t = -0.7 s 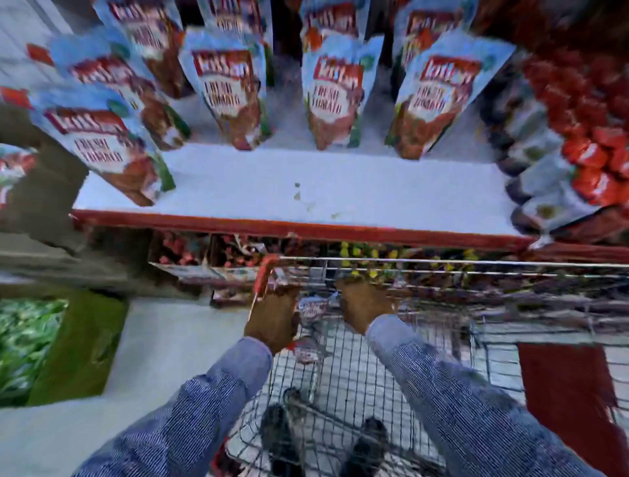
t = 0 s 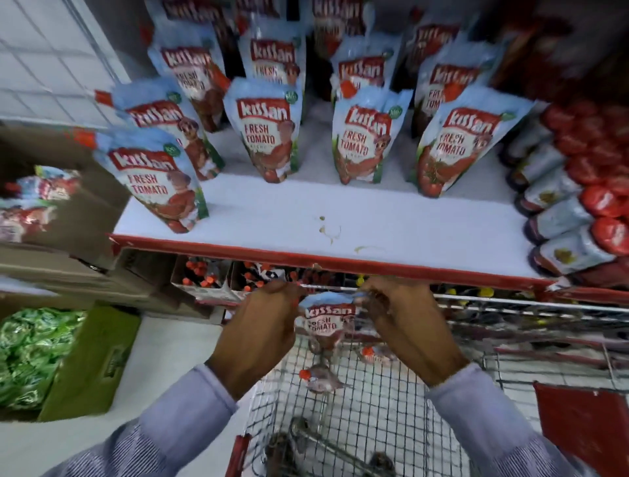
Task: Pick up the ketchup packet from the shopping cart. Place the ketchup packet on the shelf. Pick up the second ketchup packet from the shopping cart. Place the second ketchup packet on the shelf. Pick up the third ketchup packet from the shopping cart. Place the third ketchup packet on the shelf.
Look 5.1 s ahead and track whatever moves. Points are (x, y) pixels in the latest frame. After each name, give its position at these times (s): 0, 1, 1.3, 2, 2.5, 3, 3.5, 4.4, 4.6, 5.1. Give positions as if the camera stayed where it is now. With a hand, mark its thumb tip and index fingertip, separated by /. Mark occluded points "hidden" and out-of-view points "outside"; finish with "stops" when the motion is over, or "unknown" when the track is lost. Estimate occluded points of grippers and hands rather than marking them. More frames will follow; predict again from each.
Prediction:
Kissan ketchup pouch: (327, 320) (250, 190) stops
Kissan ketchup pouch: (379, 353) (379, 353) (379, 353) (388, 339) (407, 298) (372, 204) stops
Kissan ketchup pouch: (321, 379) (321, 379) (321, 379) (321, 379) (321, 379) (321, 379) (321, 379) (362, 381) (438, 347) (519, 215)
left hand: (291, 315)/(313, 297) (214, 166)/(218, 130) (314, 240)/(321, 212) (367, 331)/(373, 329) (355, 300)/(382, 281) (341, 178)/(352, 172) (332, 269)/(336, 251) (347, 361)/(346, 362) (415, 329)/(415, 311) (497, 179)/(506, 173)
right hand: (366, 295)/(356, 300) (285, 164)/(282, 135) (379, 245)/(376, 229) (411, 337)/(402, 335) (454, 274)/(445, 275) (421, 171)/(413, 177) (436, 243)/(444, 225) (398, 365)/(393, 375) (484, 328)/(485, 337) (569, 185)/(576, 195)

